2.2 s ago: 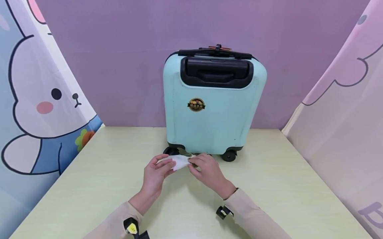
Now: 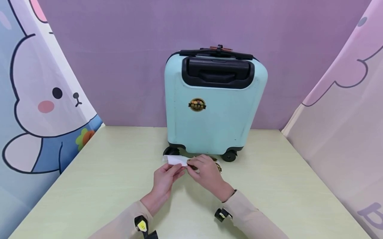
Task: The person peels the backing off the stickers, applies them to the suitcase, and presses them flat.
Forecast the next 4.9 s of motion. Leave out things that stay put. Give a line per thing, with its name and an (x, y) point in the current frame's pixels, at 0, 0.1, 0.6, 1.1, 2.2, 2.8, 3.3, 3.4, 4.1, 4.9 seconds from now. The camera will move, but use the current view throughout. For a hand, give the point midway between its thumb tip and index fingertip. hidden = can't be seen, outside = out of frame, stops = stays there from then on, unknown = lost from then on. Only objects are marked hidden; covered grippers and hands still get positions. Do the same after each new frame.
white sticker backing sheet: (183, 161) (183, 161) (183, 160) (184, 158) (184, 152) (185, 153) (187, 152) (187, 152) (190, 154) (192, 156)
left hand: (180, 165) (180, 164) (181, 162) (182, 160) (185, 159) (186, 158) (184, 158) (184, 158) (182, 159) (180, 161)
right hand: (186, 165) (186, 166) (187, 166) (189, 163) (192, 162) (195, 161) (200, 159) (201, 158) (204, 157) (209, 158)

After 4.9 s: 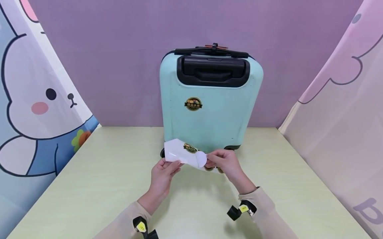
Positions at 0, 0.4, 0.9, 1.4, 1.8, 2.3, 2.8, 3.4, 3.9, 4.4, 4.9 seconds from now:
white sticker backing sheet: (189, 155) (189, 161) (189, 163) (191, 166) (191, 168) (193, 169) (193, 170) stops
round black and gold sticker: (202, 159) (203, 159) (204, 159) (205, 159) (206, 158) (208, 156) (212, 150) (215, 144) (213, 144) (208, 147) (202, 151)
left hand: (177, 160) (175, 161) (174, 161) (171, 167) (169, 170) (169, 170) (166, 168) (169, 169) (180, 160) (193, 155) (198, 152)
right hand: (205, 157) (208, 157) (210, 157) (211, 157) (213, 156) (214, 155) (219, 149) (222, 143) (219, 146) (211, 152) (204, 159)

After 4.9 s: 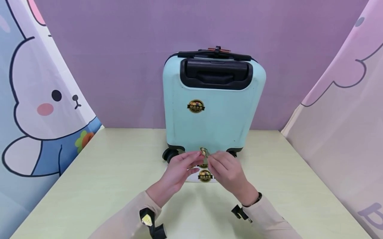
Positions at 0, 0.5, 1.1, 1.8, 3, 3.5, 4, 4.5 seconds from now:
round black and gold sticker: (205, 153) (205, 153) (205, 156) (204, 161) (203, 163) (202, 152) (200, 143) (197, 134)
left hand: (201, 154) (200, 156) (198, 157) (198, 160) (196, 159) (196, 149) (194, 139) (191, 130)
right hand: (207, 161) (204, 163) (203, 165) (206, 160) (210, 160) (209, 151) (207, 142) (203, 133)

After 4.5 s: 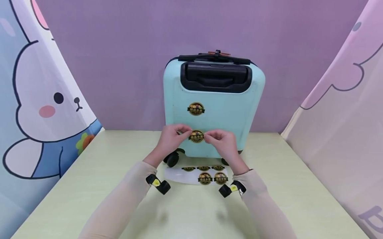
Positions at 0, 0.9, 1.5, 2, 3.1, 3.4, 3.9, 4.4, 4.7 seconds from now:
round black and gold sticker: (197, 136) (193, 124) stops
left hand: (191, 132) (187, 121) (188, 120) (189, 120) (189, 118) (189, 116) (181, 117) (171, 116) (169, 119)
right hand: (203, 135) (199, 124) (198, 124) (197, 123) (199, 125) (199, 125) (201, 125) (201, 123) (199, 121)

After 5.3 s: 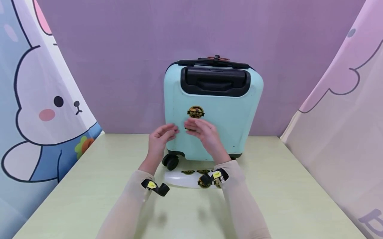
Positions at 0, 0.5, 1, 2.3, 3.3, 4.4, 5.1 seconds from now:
left hand: (173, 128) (172, 126) (172, 126) (178, 144) (188, 173) (195, 191) (194, 189)
right hand: (190, 120) (189, 123) (189, 132) (202, 153) (212, 168) (228, 173) (224, 177)

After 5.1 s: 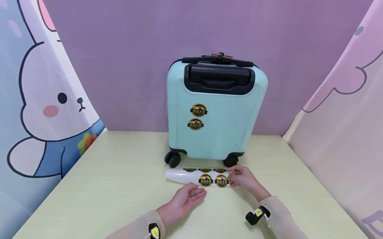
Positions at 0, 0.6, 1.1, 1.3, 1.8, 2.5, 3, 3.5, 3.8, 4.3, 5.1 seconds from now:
white sticker backing sheet: (197, 177) (195, 177) (193, 175) (192, 175) (189, 165) (186, 157) (188, 157) (188, 158) stops
left hand: (196, 187) (199, 188) (194, 181) (193, 179) (191, 171) (192, 167) (196, 167) (199, 167) (199, 168) stops
right hand: (226, 176) (224, 174) (223, 173) (223, 173) (222, 172) (223, 167) (213, 165) (204, 168) (203, 169) (204, 170) (206, 171)

